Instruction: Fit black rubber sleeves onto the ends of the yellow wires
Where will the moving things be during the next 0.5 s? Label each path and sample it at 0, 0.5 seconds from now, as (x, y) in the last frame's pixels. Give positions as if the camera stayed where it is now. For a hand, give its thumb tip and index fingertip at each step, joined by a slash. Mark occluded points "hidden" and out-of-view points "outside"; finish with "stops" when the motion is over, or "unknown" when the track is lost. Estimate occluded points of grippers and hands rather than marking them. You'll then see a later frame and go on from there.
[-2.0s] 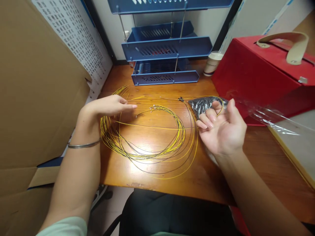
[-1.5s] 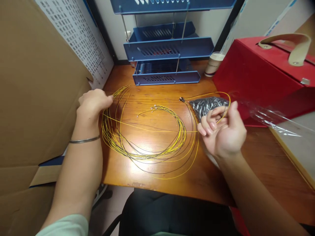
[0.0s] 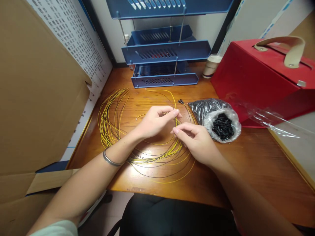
thin yellow and black wire strand: (176, 125) (187, 130)
left hand: (182, 112)/(181, 120) (186, 141)/(173, 151)
right hand: (173, 129)/(172, 137) (190, 112)/(186, 116)

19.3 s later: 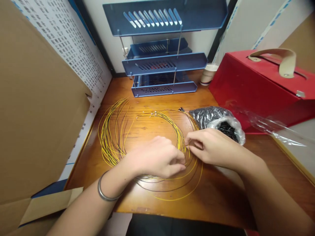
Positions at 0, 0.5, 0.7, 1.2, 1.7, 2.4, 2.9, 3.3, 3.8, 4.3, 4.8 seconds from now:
thin yellow and black wire strand: (188, 152) (190, 164) (194, 171) (186, 160) (180, 157) (180, 173) (184, 163) (203, 146) (203, 138) (206, 131) (204, 131)
left hand: (187, 170)/(182, 172) (131, 128)/(124, 126) (117, 129)/(118, 127) (182, 133)/(176, 155) (183, 127)/(190, 143) (142, 106)/(146, 112) (144, 103)/(147, 117) (135, 116)/(130, 119) (132, 126)/(131, 126) (135, 110)/(133, 108) (154, 122)/(151, 125)
right hand: (194, 146)/(194, 151) (204, 158)/(203, 166) (204, 168)/(204, 175) (189, 164)/(183, 169) (178, 168)/(178, 171) (179, 212)/(191, 208) (171, 157)/(183, 168) (194, 127)/(200, 135) (196, 141)/(203, 151) (200, 128)/(204, 139) (205, 123)/(196, 116)

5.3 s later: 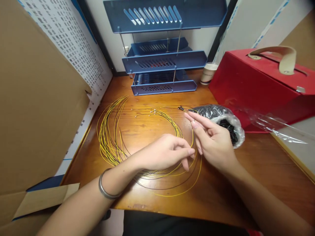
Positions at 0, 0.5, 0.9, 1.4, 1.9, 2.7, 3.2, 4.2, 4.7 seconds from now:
thin yellow and black wire strand: (192, 136) (194, 125) (195, 119) (195, 118) (199, 114) (216, 115) (224, 111) (229, 114) (230, 113)
left hand: (198, 152)/(194, 162) (190, 143)/(187, 154) (181, 134)/(181, 144) (179, 134)/(175, 145) (178, 137)/(178, 145) (179, 135)/(180, 139) (175, 126)/(174, 127) (178, 129)/(180, 130) (178, 130)/(180, 131)
right hand: (191, 122)/(186, 113) (193, 126)/(188, 114) (188, 129)/(183, 119) (182, 136)/(177, 122) (185, 133)/(183, 117) (182, 134)/(177, 122) (194, 124)/(193, 116) (186, 129)/(186, 131) (186, 129)/(186, 131)

